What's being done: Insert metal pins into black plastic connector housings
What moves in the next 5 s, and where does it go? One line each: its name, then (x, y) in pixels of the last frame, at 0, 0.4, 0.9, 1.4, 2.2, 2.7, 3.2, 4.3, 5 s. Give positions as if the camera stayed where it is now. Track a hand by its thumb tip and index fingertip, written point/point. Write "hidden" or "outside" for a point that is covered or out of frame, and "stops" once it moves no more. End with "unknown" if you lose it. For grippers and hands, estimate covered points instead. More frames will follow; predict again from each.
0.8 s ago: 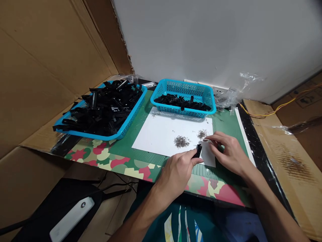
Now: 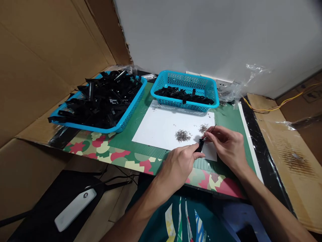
black plastic connector housing: (200, 146) (200, 144) (178, 129) (179, 129) (179, 129) (182, 130) (185, 132) (190, 136) (190, 140)
thin metal tool: (210, 131) (210, 133) (199, 133) (195, 133) (195, 132) (194, 140) (197, 140) (212, 148) (207, 153)
left hand: (198, 152)/(204, 151) (199, 150)/(204, 150) (180, 136)/(180, 137) (182, 137)/(183, 140) (187, 140)/(188, 140) (185, 139)/(185, 145) (189, 142)/(188, 146) (189, 150)/(185, 131) (191, 152)/(189, 133)
right hand: (206, 133)/(206, 136) (208, 133)/(208, 135) (197, 135)/(196, 136) (194, 134)/(191, 136) (194, 133)/(194, 136) (192, 140)/(189, 142) (193, 142)/(189, 141) (194, 149)/(192, 151) (195, 150)/(195, 155)

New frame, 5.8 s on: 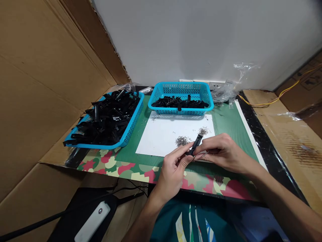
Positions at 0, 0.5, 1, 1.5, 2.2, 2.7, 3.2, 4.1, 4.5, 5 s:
black plastic connector housing: (196, 145) (197, 145) (196, 149) (195, 151) (192, 155) (194, 145) (155, 95) hidden hidden hidden
thin metal tool: (202, 157) (207, 152) (203, 142) (200, 133) (197, 140) (219, 122) (212, 122) (212, 130) (214, 130) (220, 129)
left hand: (192, 155)/(195, 142) (191, 151)/(190, 139) (192, 153)/(193, 149) (193, 156)/(194, 153) (192, 157)/(196, 154) (189, 149)/(190, 144) (161, 97)/(159, 97) (113, 119)/(113, 121) (122, 123)/(122, 120) (114, 113)/(112, 117)
right hand: (195, 158)/(194, 159) (200, 150)/(196, 154) (199, 150)/(194, 149) (196, 140)/(193, 140) (192, 145)/(195, 152) (211, 125)/(211, 124) (209, 127)/(206, 126) (208, 133)/(209, 135) (211, 129)/(211, 133) (213, 131)/(213, 131)

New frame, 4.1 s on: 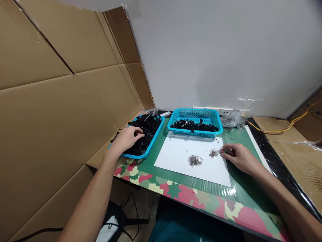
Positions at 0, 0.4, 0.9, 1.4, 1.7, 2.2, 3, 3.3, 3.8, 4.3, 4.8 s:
black plastic connector housing: hidden hidden (144, 131) (200, 156) (203, 163) (200, 167) (200, 163) (200, 163) (207, 168) stops
thin metal tool: (225, 150) (226, 149) (230, 148) (221, 157) (221, 157) (219, 161) (214, 164) (216, 161) (221, 161) (220, 161) (218, 160)
left hand: (144, 134)/(143, 135) (149, 137)/(149, 135) (150, 129)/(148, 132) (197, 162)/(196, 165) (199, 158)/(201, 161) (200, 156)/(203, 153) (208, 162)/(206, 168) (207, 165)/(209, 162) (214, 176)/(212, 168) (216, 181)/(212, 170) (215, 180)/(212, 170)
right hand: (221, 152)/(222, 154) (222, 149)/(224, 152) (224, 150)/(224, 150) (215, 161)/(217, 161) (214, 162)/(217, 161) (215, 165)/(216, 163) (209, 165)/(208, 166) (209, 162)/(210, 165) (215, 164)/(220, 169) (215, 166)/(219, 170) (213, 164)/(217, 170)

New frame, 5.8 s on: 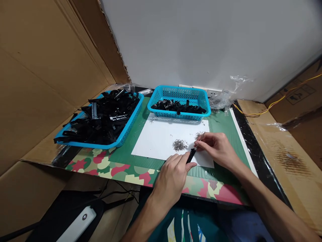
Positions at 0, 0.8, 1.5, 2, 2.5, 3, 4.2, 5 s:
black plastic connector housing: (191, 156) (189, 154) (174, 145) (175, 144) (173, 142) (177, 144) (176, 145) (178, 148)
thin metal tool: (200, 140) (202, 133) (190, 141) (190, 140) (193, 135) (191, 146) (189, 162) (194, 165)
left hand: (194, 163)/(194, 153) (189, 158)/(191, 149) (175, 152)/(182, 150) (177, 153)/(184, 149) (176, 151)/(182, 148) (181, 152)/(184, 152) (178, 154)/(181, 159) (180, 159)/(174, 141)
right hand: (196, 142)/(196, 147) (198, 136)/(196, 142) (188, 141)/(186, 143) (188, 141)/(187, 142) (190, 137)/(189, 139) (184, 147)/(183, 149) (185, 157)/(182, 157) (188, 157)/(184, 158)

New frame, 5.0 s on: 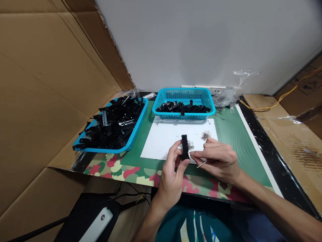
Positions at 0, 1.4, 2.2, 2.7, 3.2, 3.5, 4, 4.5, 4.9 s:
black plastic connector housing: (185, 148) (189, 148) (192, 151) (196, 150) (192, 157) (193, 158) (192, 158) (194, 156) (197, 155)
thin metal tool: (201, 164) (201, 168) (199, 163) (204, 160) (200, 158) (201, 159) (201, 157) (203, 157) (208, 142)
left hand: (187, 159)/(180, 141) (188, 160)/(185, 142) (185, 158)/(190, 146) (189, 157)/(191, 144) (191, 159)/(193, 156) (192, 161)/(194, 159) (191, 161)/(194, 159) (194, 162)/(196, 160) (195, 161)/(196, 159)
right hand: (194, 157)/(190, 158) (196, 158)/(193, 161) (195, 161)/(189, 162) (199, 154)/(196, 158) (196, 156)/(192, 155) (199, 159)/(194, 161) (199, 161)/(199, 163) (198, 163)/(198, 164) (201, 144)/(197, 149)

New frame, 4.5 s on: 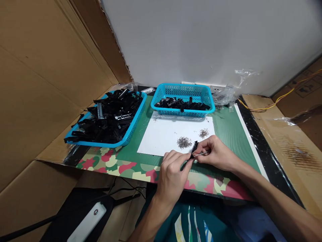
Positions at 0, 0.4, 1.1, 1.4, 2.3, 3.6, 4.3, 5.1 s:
black plastic connector housing: (192, 153) (194, 152) (194, 155) (194, 155) (195, 158) (194, 148) (194, 149) (186, 123)
thin metal tool: (201, 154) (206, 140) (198, 138) (198, 139) (197, 144) (287, 228) (289, 233) (211, 122)
left hand: (191, 159)/(193, 157) (192, 158)/(193, 156) (193, 159)/(195, 157) (193, 159)/(195, 157) (193, 161)/(195, 163) (188, 153)/(188, 150) (190, 155)/(190, 150) (177, 133)/(183, 131)
right hand: (196, 160)/(195, 161) (199, 141)/(195, 146) (192, 144)/(193, 149) (193, 144)/(194, 151) (194, 148)/(197, 157) (263, 213)/(277, 229) (264, 226)/(270, 233) (200, 122)/(195, 118)

